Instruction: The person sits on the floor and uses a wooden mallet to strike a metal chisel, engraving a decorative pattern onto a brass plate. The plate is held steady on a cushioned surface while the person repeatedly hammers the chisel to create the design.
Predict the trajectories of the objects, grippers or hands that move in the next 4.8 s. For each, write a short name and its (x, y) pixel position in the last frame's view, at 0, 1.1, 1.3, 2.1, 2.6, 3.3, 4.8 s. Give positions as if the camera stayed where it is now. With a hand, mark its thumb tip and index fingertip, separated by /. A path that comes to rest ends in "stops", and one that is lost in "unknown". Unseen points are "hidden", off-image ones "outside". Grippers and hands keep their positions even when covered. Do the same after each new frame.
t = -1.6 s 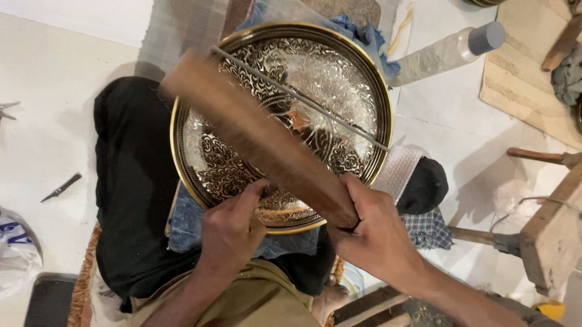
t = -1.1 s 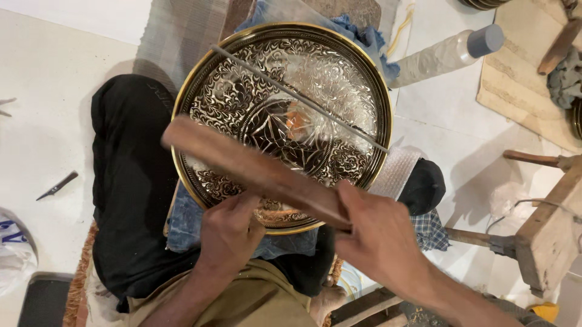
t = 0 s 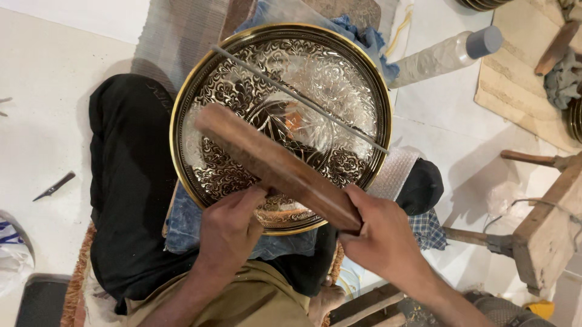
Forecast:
wooden mallet: (280, 168) (258, 122) (241, 155) (355, 207) (314, 161) (288, 167) (304, 169)
metal chisel: hidden (267, 184) (259, 191) (275, 172) (282, 188) (276, 190) (282, 191)
left hand: (253, 210)/(265, 187) (250, 210)/(259, 176) (251, 209)/(259, 173) (252, 183)/(281, 163) (252, 196)/(281, 177) (253, 203)/(283, 176) (254, 207)/(286, 179)
right hand: (343, 238)/(344, 206) (348, 214)/(349, 181) (345, 217)/(344, 189) (295, 261)/(306, 250) (317, 228)/(331, 213) (348, 233)/(351, 202) (344, 236)/(347, 203)

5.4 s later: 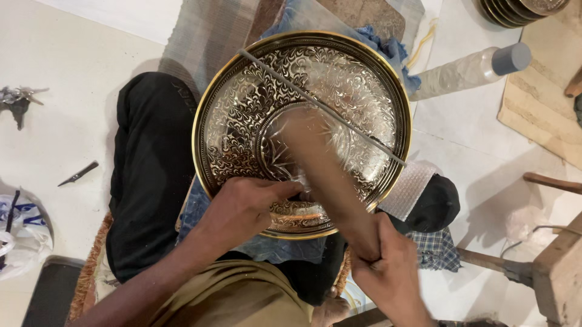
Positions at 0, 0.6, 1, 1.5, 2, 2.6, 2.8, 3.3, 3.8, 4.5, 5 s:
wooden mallet: (332, 184) (323, 191) (312, 178) (293, 175) (364, 187) (364, 206) (376, 194) (331, 186) (374, 191) (341, 194) (367, 207)
metal chisel: (298, 195) (298, 198) (296, 195) (288, 186) (278, 175) (314, 203) (312, 199) (306, 197) (313, 201) (309, 201) (314, 204)
left hand: (268, 208)/(298, 183) (269, 208)/(304, 185) (271, 202)/(299, 184) (270, 204)/(290, 189) (276, 184)/(290, 163) (278, 198)/(313, 191) (281, 197)/(313, 189) (276, 197)/(314, 187) (277, 200)/(315, 189) stops
right hand: (356, 251)/(367, 229) (356, 254)/(367, 230) (361, 247)/(365, 222) (356, 236)/(357, 211) (313, 250)/(328, 234) (324, 257)/(340, 246) (336, 250)/(354, 244) (353, 252)/(363, 229) (350, 241)/(361, 228) (347, 259)/(359, 241) (347, 253)/(362, 240)

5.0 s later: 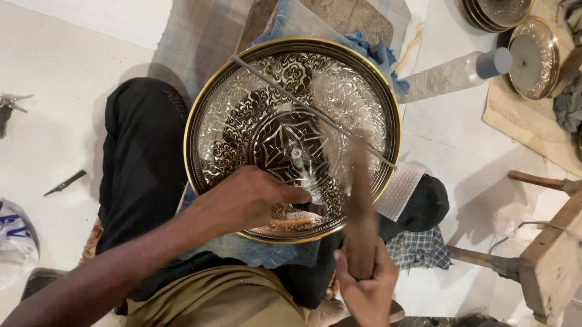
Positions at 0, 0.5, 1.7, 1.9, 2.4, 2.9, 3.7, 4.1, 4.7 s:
wooden mallet: (360, 209) (355, 221) (435, 223) (373, 206) (334, 215) (449, 187) (362, 180) (361, 207) (275, 184)
metal chisel: (308, 208) (310, 209) (315, 210) (313, 208) (305, 208) (192, 173) (244, 45) (248, 182) (253, 203)
left hand: (272, 205)/(310, 195) (283, 210)/(311, 198) (282, 214)/(311, 199) (297, 223)/(306, 197) (282, 220)/(305, 198) (220, 171)/(219, 163) (258, 69)/(264, 46) (251, 197)/(255, 171) (237, 214)/(251, 189)
right hand: (341, 255)/(356, 242) (338, 257)/(352, 237) (354, 248)/(373, 243) (348, 255)/(370, 237) (340, 277)/(355, 253) (366, 220)/(383, 215) (314, 233)/(323, 227) (307, 254)/(320, 245) (313, 245)/(324, 217)

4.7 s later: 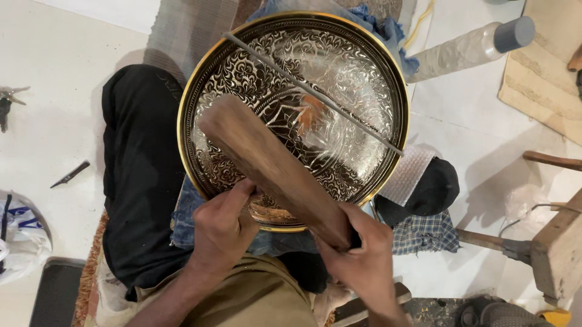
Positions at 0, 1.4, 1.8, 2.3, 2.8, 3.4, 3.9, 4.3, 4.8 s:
wooden mallet: (277, 173) (245, 161) (250, 158) (257, 151) (255, 163) (255, 158) (248, 156) (252, 113) (270, 144)
metal chisel: (256, 192) hidden hidden hidden hidden hidden hidden (268, 177) (254, 177)
left hand: (240, 204)/(252, 178) (243, 208)/(252, 172) (247, 208)/(252, 178) (246, 207)/(255, 175) (247, 209)/(258, 181) (249, 203)/(261, 173) (247, 204)/(256, 165) (251, 207)/(259, 170) (243, 189)/(252, 168)
right hand: (317, 233)/(328, 205) (345, 230)/(343, 196) (346, 227)/(346, 189) (347, 229)/(348, 198) (344, 232)/(345, 201) (350, 223)/(353, 195) (342, 213)/(341, 178) (338, 201)/(345, 176) (349, 221)/(344, 186)

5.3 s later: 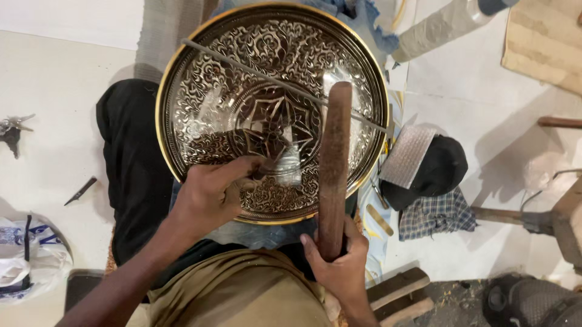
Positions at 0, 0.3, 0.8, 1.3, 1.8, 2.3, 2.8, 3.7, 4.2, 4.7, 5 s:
wooden mallet: (335, 173) (298, 156) (295, 116) (247, 128) (258, 152) (302, 129) (289, 158) (312, 156) (321, 120) (331, 115) (352, 118)
metal chisel: (262, 169) (269, 178) (260, 173) (255, 176) (266, 176) (278, 176) (275, 179) (283, 174) (281, 171) (280, 172) (269, 165)
left hand: (242, 179)/(266, 155) (239, 186)/(263, 167) (232, 182)/(257, 167) (229, 185)/(254, 162) (240, 194)/(264, 170) (247, 192)/(272, 166) (249, 198)/(277, 167) (251, 187)/(276, 160) (252, 191)/(273, 160) (250, 192)/(271, 164) (243, 184)/(264, 156)
right hand: (304, 234)/(320, 225) (308, 225)/(323, 206) (324, 216)/(338, 188) (325, 225)/(333, 195) (333, 226)/(338, 195) (334, 210)/(344, 183) (348, 223)/(348, 185) (340, 218)/(347, 200) (342, 206)/(346, 182) (343, 194)/(355, 191) (322, 202)/(336, 184)

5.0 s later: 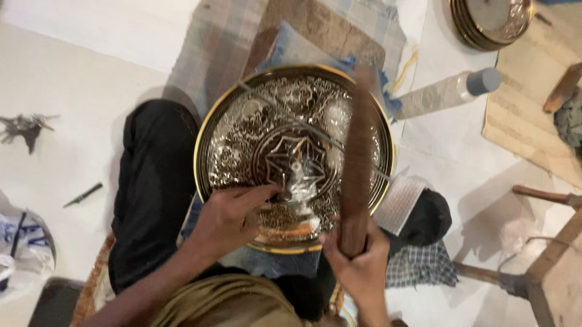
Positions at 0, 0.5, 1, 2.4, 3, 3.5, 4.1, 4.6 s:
wooden mallet: (358, 163) (328, 221) (334, 224) (313, 185) (306, 190) (323, 195) (322, 203) (363, 222)
metal chisel: (280, 195) (294, 193) (295, 195) (292, 204) (287, 204) (296, 208) (295, 209) (299, 213)
left hand: (252, 209)/(278, 186) (270, 203)/(300, 193) (265, 199)/(303, 186) (256, 201)/(301, 200) (264, 201)/(304, 201) (264, 203)/(302, 201) (263, 202)/(299, 203) (261, 207)/(305, 205)
right hand: (322, 236)/(337, 221) (288, 264)/(306, 251) (292, 270)/(309, 256) (329, 251)/(341, 228) (328, 253)/(339, 233) (328, 257)/(339, 239) (324, 260)/(335, 241) (324, 261)/(339, 246)

